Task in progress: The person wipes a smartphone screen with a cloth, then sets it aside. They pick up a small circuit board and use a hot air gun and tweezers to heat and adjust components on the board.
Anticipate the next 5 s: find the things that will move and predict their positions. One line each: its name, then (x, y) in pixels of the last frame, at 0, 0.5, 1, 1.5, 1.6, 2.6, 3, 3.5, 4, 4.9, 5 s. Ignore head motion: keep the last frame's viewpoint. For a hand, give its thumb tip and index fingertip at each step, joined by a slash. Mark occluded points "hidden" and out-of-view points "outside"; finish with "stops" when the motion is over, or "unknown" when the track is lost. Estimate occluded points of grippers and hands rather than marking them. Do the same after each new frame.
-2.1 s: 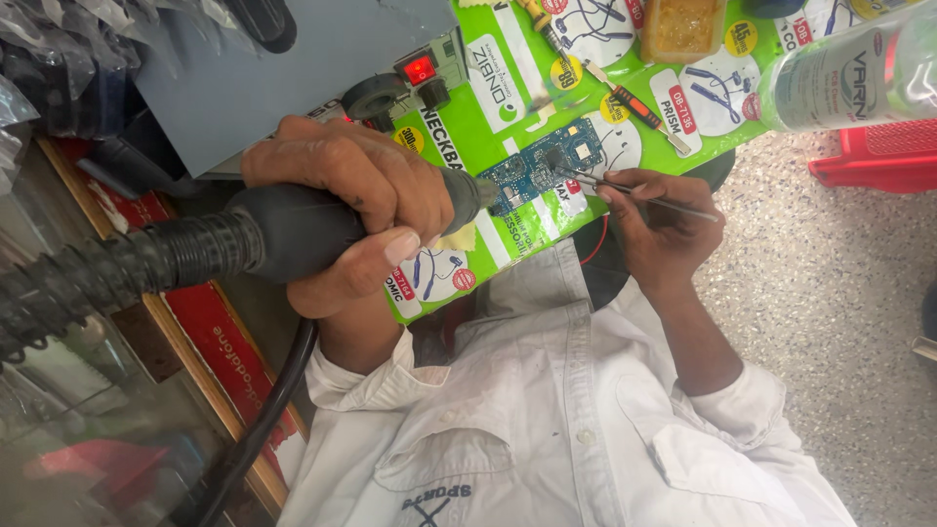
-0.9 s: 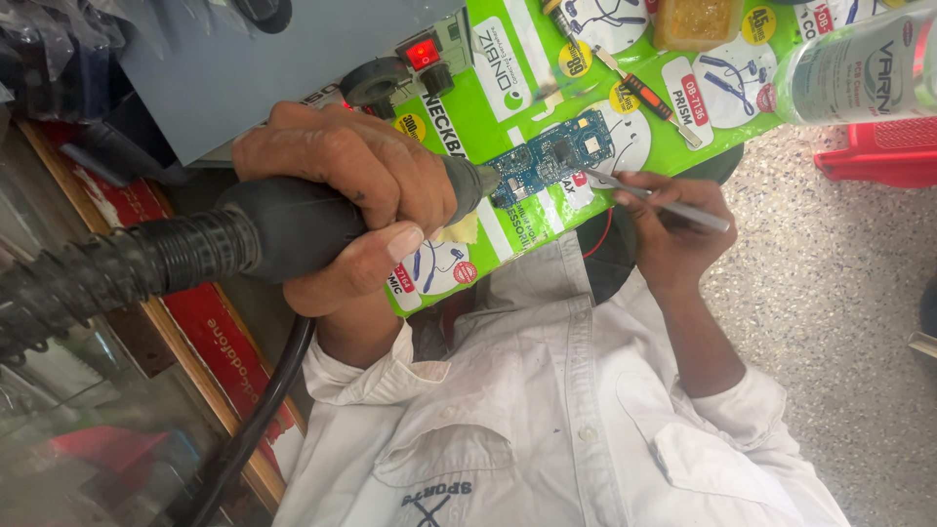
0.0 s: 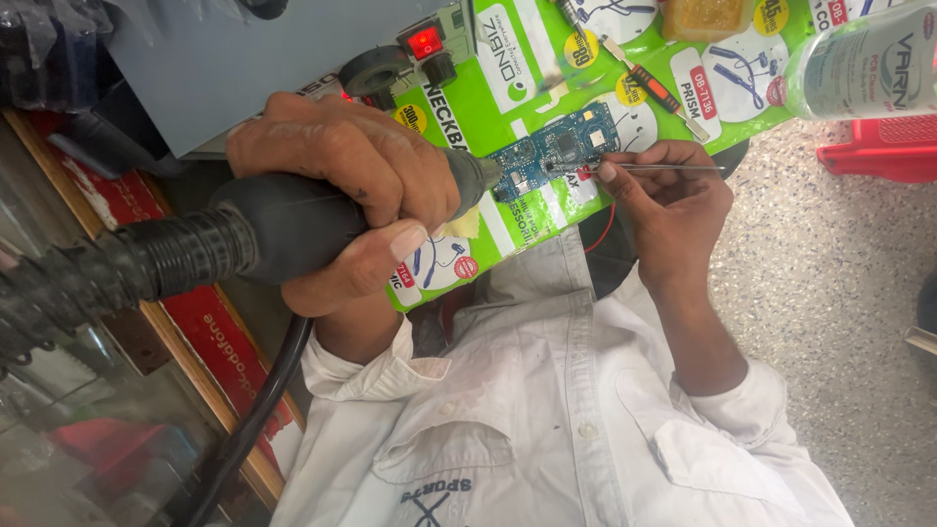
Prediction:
black hot air gun: (293, 225) (297, 224) (341, 220) (330, 236) (320, 229) (306, 214) stops
metal tweezers: (651, 167) (661, 158) (693, 164) (674, 169) (673, 169) (661, 208) (636, 223) (651, 224) (668, 217) (643, 221) (642, 221)
left hand: (401, 227)/(374, 217) (404, 229)/(374, 217) (429, 250)/(406, 230) (422, 252)/(395, 239) (419, 247)/(391, 233) (412, 223)/(383, 211) stops
right hand: (609, 168)/(640, 155) (621, 159)/(653, 144) (657, 160)/(701, 149) (639, 167)/(681, 154) (639, 166)/(681, 153) (629, 201)/(668, 196) (611, 209)/(643, 209) (627, 208)/(661, 208) (634, 209)/(679, 197) (613, 210)/(649, 203) (614, 211)/(650, 205)

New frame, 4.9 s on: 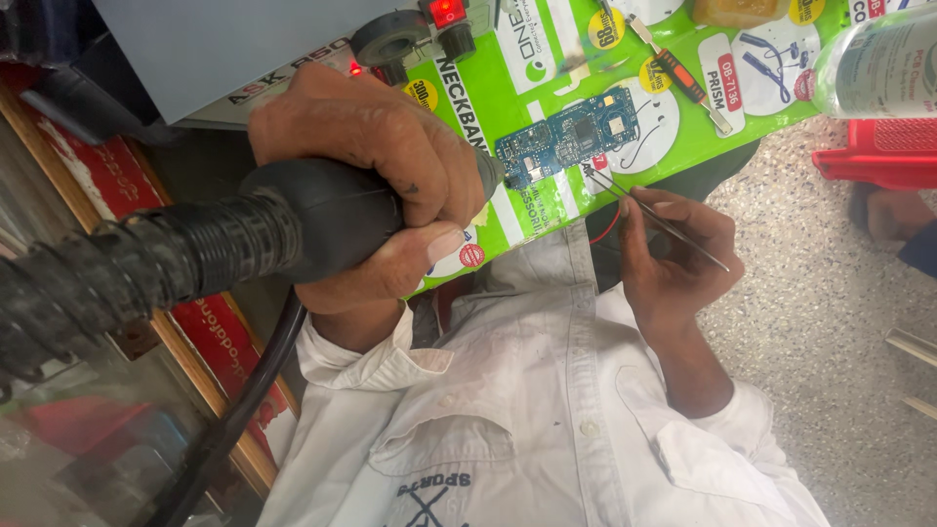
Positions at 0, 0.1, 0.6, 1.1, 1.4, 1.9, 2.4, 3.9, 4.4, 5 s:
black hot air gun: (331, 217) (329, 217) (329, 217) (329, 209) (328, 207) (327, 205) (325, 204) (467, 73) (474, 73) (485, 69)
metal tweezers: (660, 221) (659, 221) (687, 167) (669, 130) (704, 133) (680, 174) (676, 170) (696, 103) stops
left hand: (441, 233)/(406, 216) (439, 232)/(405, 214) (443, 237)/(409, 216) (435, 225)/(401, 206) (439, 221)/(406, 205) (440, 219)/(400, 202) (439, 220)/(399, 202) (548, 80)/(520, 124) (543, 75)/(528, 112) (566, 73)/(540, 107)
right hand: (629, 208)/(668, 203) (630, 209)/(669, 205) (650, 158)/(687, 153) (648, 120)/(689, 113) (661, 127)/(712, 118) (638, 164)/(694, 150) (631, 160)/(679, 152) (662, 115)/(707, 80) stops

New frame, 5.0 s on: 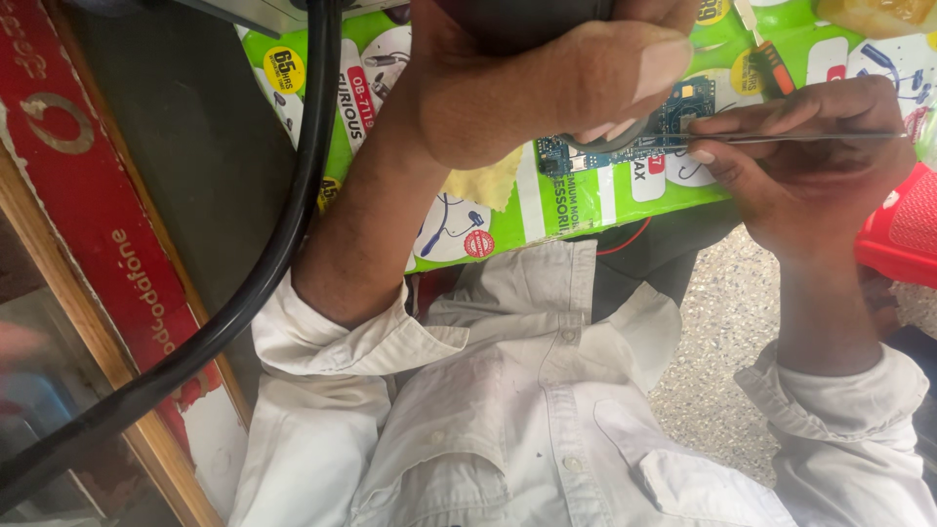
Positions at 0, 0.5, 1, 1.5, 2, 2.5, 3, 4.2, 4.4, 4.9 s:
black hot air gun: (520, 18) (557, 32) (563, 29) (568, 29) (576, 31) (566, 29) (580, 29) (586, 36) (586, 37) (532, 32)
left hand: (651, 54)/(591, 100) (678, 72)/(620, 99) (689, 75)/(634, 96) (699, 77)/(651, 92) (699, 84)/(667, 90) (691, 79)/(652, 96) (713, 81)/(686, 87) (713, 82)/(659, 102) (708, 84)/(662, 98) (662, 86)/(616, 108)
right hand: (715, 146)/(787, 120) (711, 148)/(784, 128) (711, 146)/(783, 126) (711, 148)/(782, 128) (715, 146)/(780, 123) (713, 145)/(779, 123) (710, 145)/(771, 125) (719, 146)/(775, 129) (713, 143)/(765, 135) (712, 143)/(761, 136)

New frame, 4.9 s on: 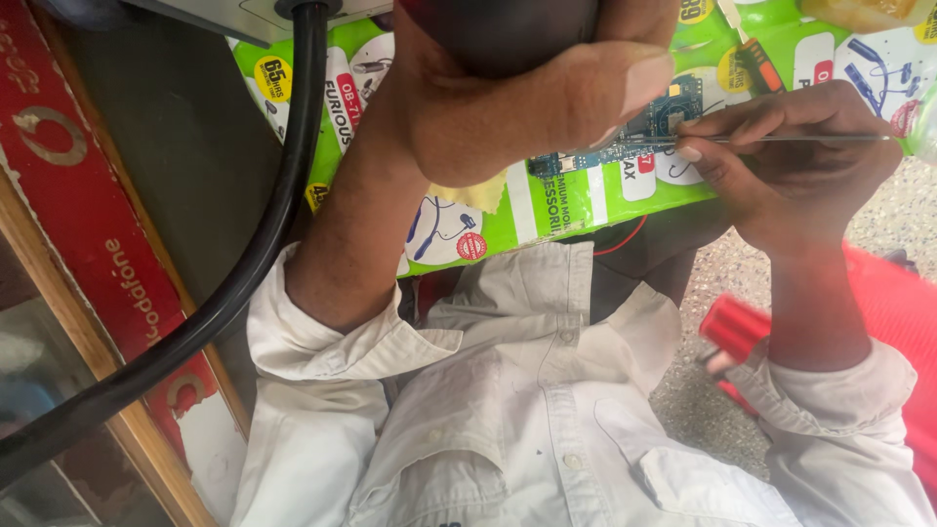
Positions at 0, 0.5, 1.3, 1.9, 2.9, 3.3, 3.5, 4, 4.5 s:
black hot air gun: (501, 32) (514, 32) (525, 40) (512, 33) (535, 43) (515, 41) (503, 38) (516, 44) (509, 43)
left hand: (627, 81)/(586, 105) (634, 86)/(616, 100) (653, 89)/(612, 105) (652, 100)/(616, 110) (667, 103)/(661, 107) (652, 91)/(617, 105) (653, 86)/(603, 108) (653, 84)/(591, 112) (642, 88)/(574, 120)

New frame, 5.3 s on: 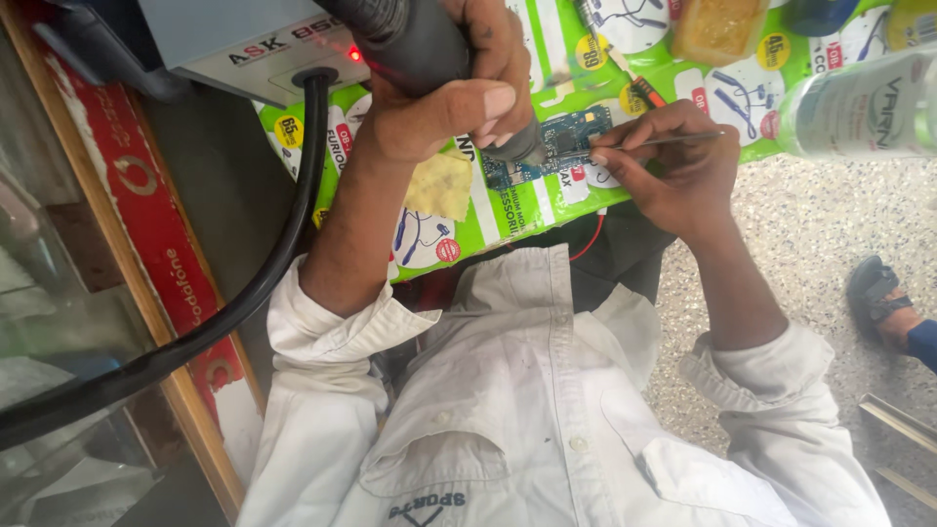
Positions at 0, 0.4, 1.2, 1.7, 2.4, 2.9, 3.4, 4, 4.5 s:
black hot air gun: (425, 47) (403, 60) (390, 35) (453, 63) (410, 52) (416, 39) (369, 21) (366, 20) (365, 9)
metal tweezers: (644, 142) (634, 154) (650, 134) (692, 133) (638, 163) (631, 155) (645, 136) (663, 100) (638, 93)
left hand: (502, 95)/(473, 80) (485, 108)/(459, 93) (474, 85)/(447, 70) (336, 16)/(356, 44) (475, 85)/(450, 104) (490, 88)/(440, 89) (439, 50)/(405, 70) (461, 39)/(430, 66) (455, 40)/(421, 68)
right hand: (606, 153)/(634, 139) (601, 162)/(627, 148) (616, 141)/(645, 128) (640, 131)/(679, 130) (603, 163)/(617, 165) (598, 156)/(610, 153) (603, 139)/(623, 135) (624, 97)/(657, 86) (601, 89)/(632, 71)

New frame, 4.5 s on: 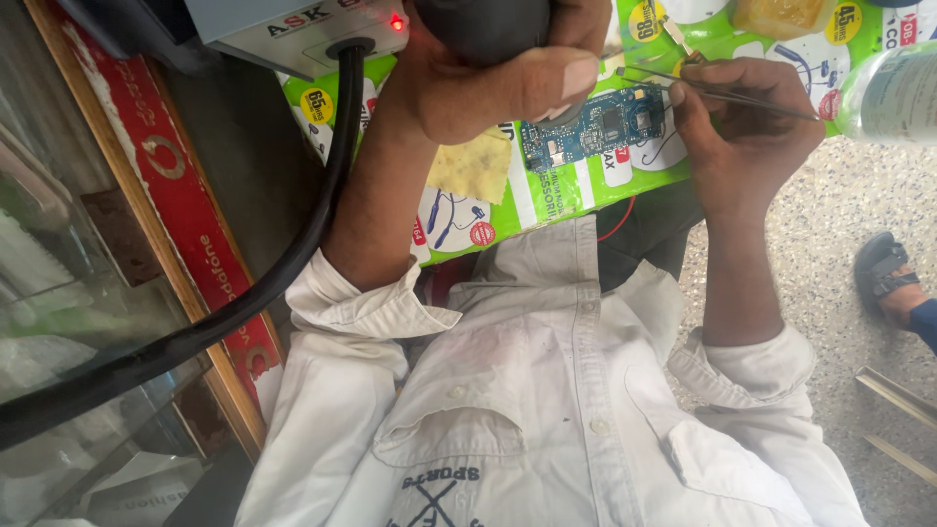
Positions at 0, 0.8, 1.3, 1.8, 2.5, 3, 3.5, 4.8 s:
black hot air gun: (486, 26) (486, 20) (483, 24) (487, 24) (485, 20) (487, 20) (489, 22) (520, 4)
metal tweezers: (717, 92) (721, 124) (686, 119) (690, 111) (701, 161) (698, 159) (700, 163) (695, 115)
left hand: (582, 64)/(534, 86) (577, 46)/(526, 80) (580, 52)/(524, 84) (583, 51)/(527, 82) (584, 49)/(529, 76) (582, 50)/(532, 75) (584, 53)/(529, 78) (607, 37)/(554, 69)
right hand: (677, 86)/(715, 69) (674, 118)/(700, 110) (656, 121)/(676, 108) (661, 108)/(684, 97) (659, 160)/(701, 151) (654, 156)/(698, 143) (656, 158)/(694, 152) (660, 123)/(703, 100)

